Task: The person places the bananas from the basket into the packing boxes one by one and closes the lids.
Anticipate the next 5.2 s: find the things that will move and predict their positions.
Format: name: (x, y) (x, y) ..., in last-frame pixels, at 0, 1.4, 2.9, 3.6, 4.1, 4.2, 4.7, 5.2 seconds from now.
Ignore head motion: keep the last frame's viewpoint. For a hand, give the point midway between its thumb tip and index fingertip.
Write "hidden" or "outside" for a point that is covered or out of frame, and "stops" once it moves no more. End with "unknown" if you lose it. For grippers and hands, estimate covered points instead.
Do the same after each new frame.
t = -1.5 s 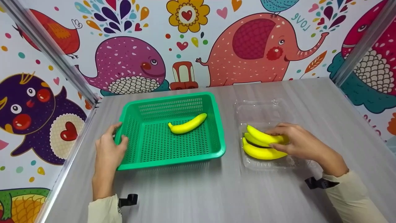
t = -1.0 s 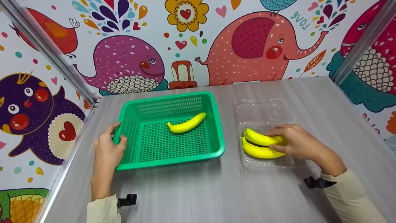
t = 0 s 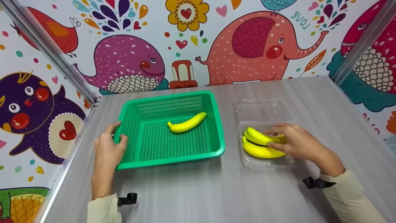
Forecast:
right hand: (265, 144) (226, 134) (197, 132) (190, 129) (188, 126) (187, 126) (184, 130) (187, 134)

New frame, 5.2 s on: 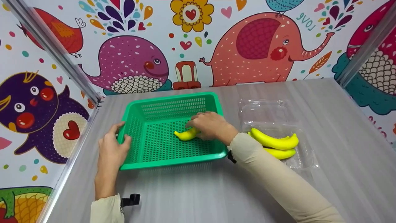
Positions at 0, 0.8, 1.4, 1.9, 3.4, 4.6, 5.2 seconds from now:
yellow banana: (190, 134) (189, 133) (186, 126) (187, 120) (224, 124) (262, 140) (266, 149)
right hand: (190, 135) (189, 135) (187, 129) (189, 124) (227, 128) (261, 146) (265, 153)

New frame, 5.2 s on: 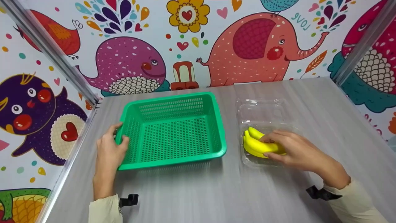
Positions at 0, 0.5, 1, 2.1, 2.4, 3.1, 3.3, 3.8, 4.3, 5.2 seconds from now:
yellow banana: (264, 147) (262, 150) (262, 151) (268, 160) stops
left hand: (123, 131) (123, 131) (123, 131) (123, 131) (122, 131) (167, 122) (190, 116) (221, 109) (236, 104) (241, 114)
right hand: (262, 152) (261, 155) (261, 156) (273, 145) (285, 135) (297, 120) (298, 118) (298, 118) (294, 117) (293, 119)

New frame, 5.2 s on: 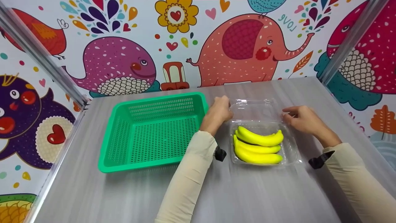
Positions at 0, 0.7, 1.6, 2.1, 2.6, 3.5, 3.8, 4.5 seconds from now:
clear plastic clamshell box: (260, 131) (260, 128) (261, 127) (262, 132) (264, 140) (265, 143) stops
left hand: (231, 113) (230, 110) (230, 106) (233, 110) (235, 125) (235, 150) (234, 152) (235, 149)
right hand: (281, 118) (283, 111) (293, 109) (301, 113) (309, 122) (301, 148) (298, 151) (297, 153)

